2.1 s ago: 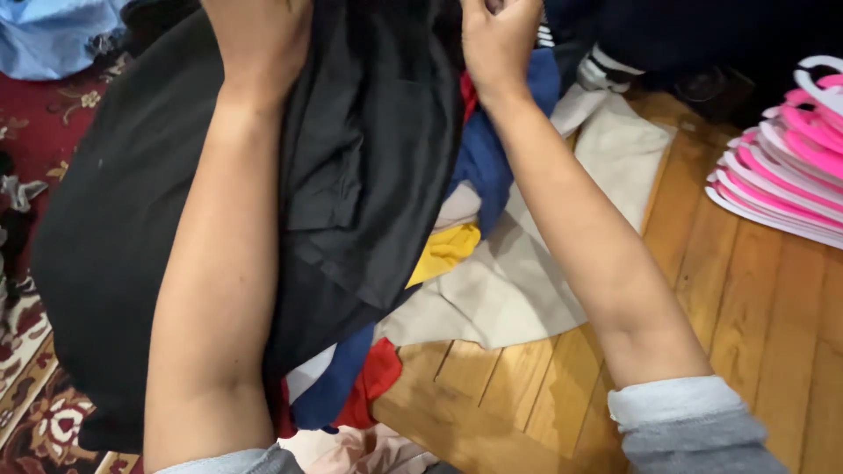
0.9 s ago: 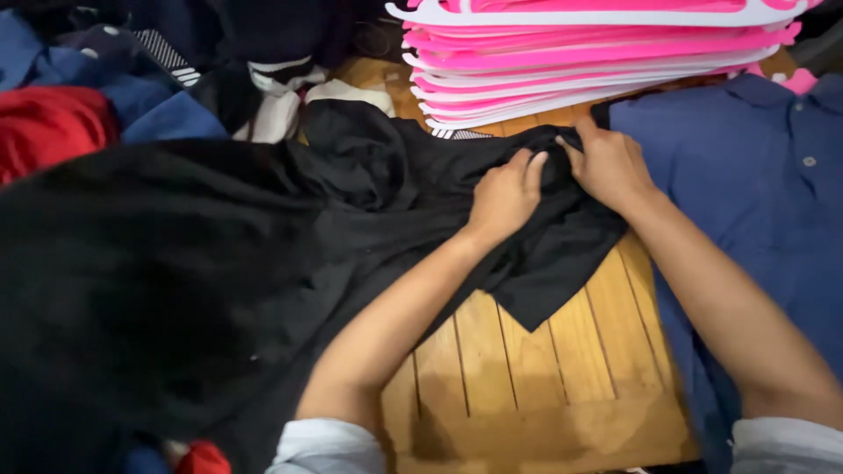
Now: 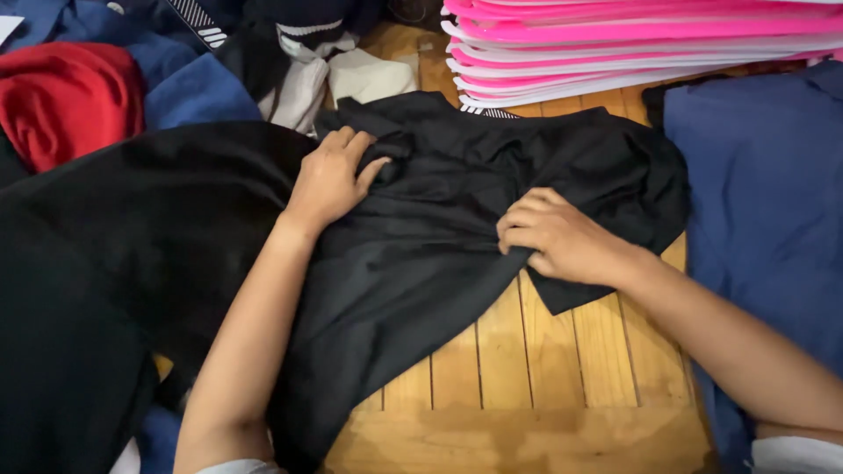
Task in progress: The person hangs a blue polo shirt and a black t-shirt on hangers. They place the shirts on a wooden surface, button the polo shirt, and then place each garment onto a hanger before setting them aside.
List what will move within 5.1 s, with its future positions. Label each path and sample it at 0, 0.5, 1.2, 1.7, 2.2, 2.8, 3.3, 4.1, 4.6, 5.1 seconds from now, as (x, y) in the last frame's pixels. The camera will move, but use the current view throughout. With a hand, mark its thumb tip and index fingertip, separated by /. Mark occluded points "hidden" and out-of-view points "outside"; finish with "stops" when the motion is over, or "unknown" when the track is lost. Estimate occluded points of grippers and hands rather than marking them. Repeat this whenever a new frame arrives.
black t-shirt: (415, 237) (467, 272) (474, 246) (491, 254) (498, 275) (504, 279) (502, 287) stops
white plastic hanger: outside outside outside outside outside outside outside outside (637, 34) (600, 73)
left hand: (381, 167)/(373, 148) (420, 210)/(366, 230) (392, 123)/(381, 121) (405, 174)/(387, 169) (384, 173)/(368, 176) (505, 318)/(531, 230) (477, 220)/(468, 187) (403, 157)/(404, 153) (402, 158)/(402, 151) (413, 151)/(393, 152)
right hand: (530, 257)/(509, 250) (590, 249)/(563, 244) (607, 144)/(592, 138) (490, 309)/(466, 268) (534, 418)/(535, 394) (556, 225)/(551, 153) (540, 201)/(537, 148) (537, 152)/(540, 134) unknown

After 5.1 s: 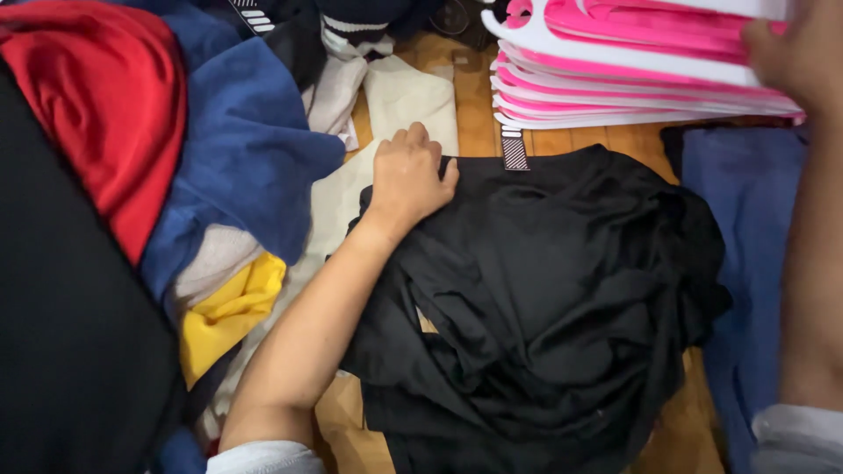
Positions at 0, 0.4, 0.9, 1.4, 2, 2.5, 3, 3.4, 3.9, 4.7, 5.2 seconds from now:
white plastic hanger: (664, 112) (636, 134) (626, 130) (614, 143) (571, 158) (561, 161) (553, 162) (538, 167) (524, 140) (513, 152) (522, 177)
left hand: (453, 163)/(431, 161) (445, 166)/(429, 160) (422, 168)/(428, 166) (430, 160)/(435, 158) (472, 160)/(474, 146) (484, 147)/(481, 144) (467, 146)/(460, 154) (498, 154)/(487, 155) (498, 158)/(453, 162) (480, 173)/(426, 177) (498, 195)/(449, 192)

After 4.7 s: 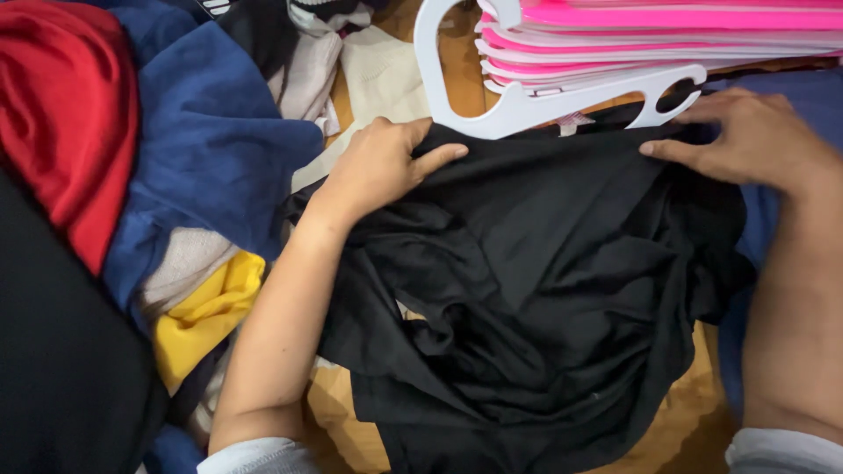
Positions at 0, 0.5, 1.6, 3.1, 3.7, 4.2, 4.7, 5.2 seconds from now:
white plastic hanger: (494, 126) (505, 154) (510, 146) (508, 129) (507, 124) (514, 144) (520, 163) (485, 140)
left hand: (461, 152)/(404, 160) (483, 174)/(431, 174) (444, 136)/(427, 137) (423, 123)/(420, 124) (455, 184)/(443, 144) (411, 310)/(421, 316) (418, 169)/(401, 161) (377, 173)/(359, 167)
right hand: (648, 151)/(669, 128) (653, 132)/(660, 114) (592, 151)/(595, 121) (643, 121)/(655, 106) (663, 142)/(670, 103) (643, 282)/(625, 278) (672, 171)/(678, 151) (763, 190)/(773, 161)

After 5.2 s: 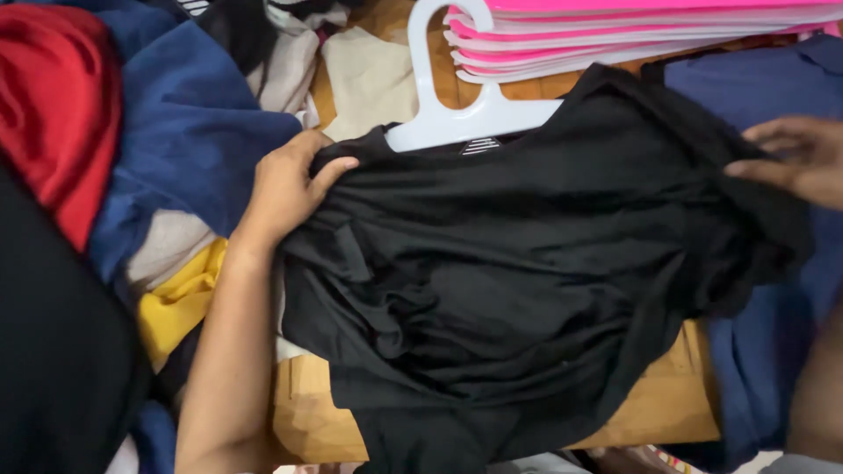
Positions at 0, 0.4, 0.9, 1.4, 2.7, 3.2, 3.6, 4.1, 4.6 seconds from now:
black t-shirt: (514, 257) (493, 247) (505, 242) (508, 246) (507, 244) (508, 235) (507, 228) (510, 239) (524, 233)
white plastic hanger: (454, 125) (430, 102) (423, 99) (434, 100) stops
left hand: (352, 160)/(336, 156) (341, 155)/(322, 154) (340, 147)/(316, 148) (406, 239)/(391, 208) (409, 255)/(360, 247) (326, 199)/(301, 219) (374, 296)/(338, 280) (346, 215)/(352, 195) (352, 193)/(338, 166)
right hand: (729, 165)/(738, 137) (701, 208)/(705, 206) (788, 210)/(781, 200) (650, 190)/(656, 154) (639, 218)/(672, 223) (704, 182)/(712, 205) (501, 306)/(476, 256) (434, 306)/(425, 238) (488, 223)/(479, 193)

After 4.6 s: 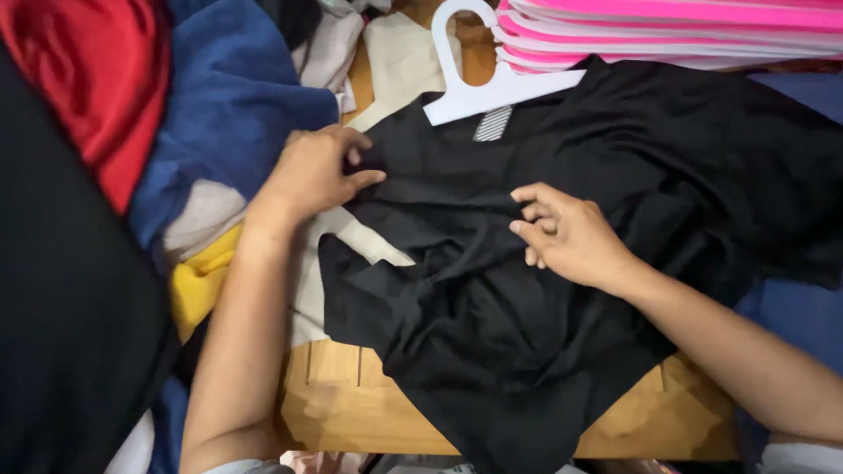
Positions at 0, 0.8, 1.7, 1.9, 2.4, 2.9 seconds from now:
black t-shirt: (553, 237) (542, 237) (534, 229) (538, 233) (548, 235) (560, 238)
left hand: (383, 181)/(371, 152) (378, 124)/(365, 132) (377, 152)/(339, 158) (454, 280)/(367, 280) (412, 296)/(380, 292) (407, 300)/(385, 303)
right hand: (519, 224)/(511, 192) (465, 266)/(476, 270) (481, 294)/(474, 290) (653, 245)/(663, 243) (704, 268)/(753, 303) (769, 252)/(761, 261)

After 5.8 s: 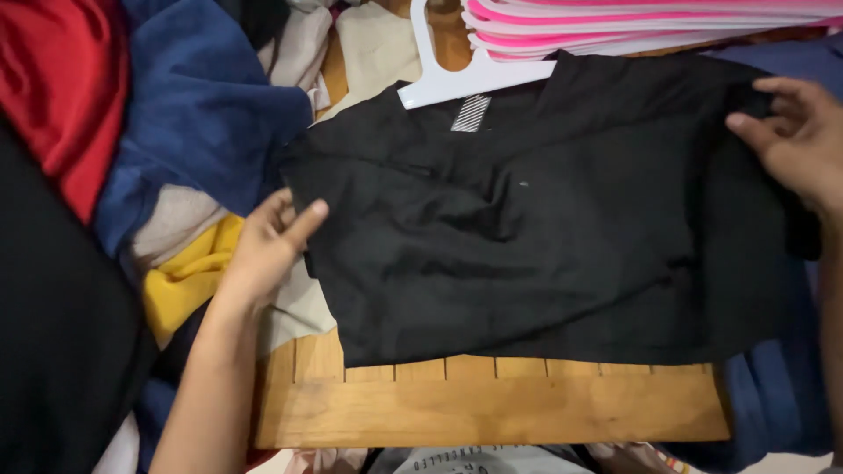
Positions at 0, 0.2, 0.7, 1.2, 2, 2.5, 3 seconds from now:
black t-shirt: (527, 217) (529, 215) (543, 203) (537, 169) (533, 165) (537, 168) (543, 166)
left hand: (320, 204)/(320, 191) (350, 304)/(311, 323) (319, 314)/(338, 296) (282, 158)/(270, 164) (390, 111)/(349, 81) (387, 117)/(354, 108) (387, 114)/(352, 114)
right hand: (741, 115)/(767, 85) (749, 202)/(781, 155) unknown

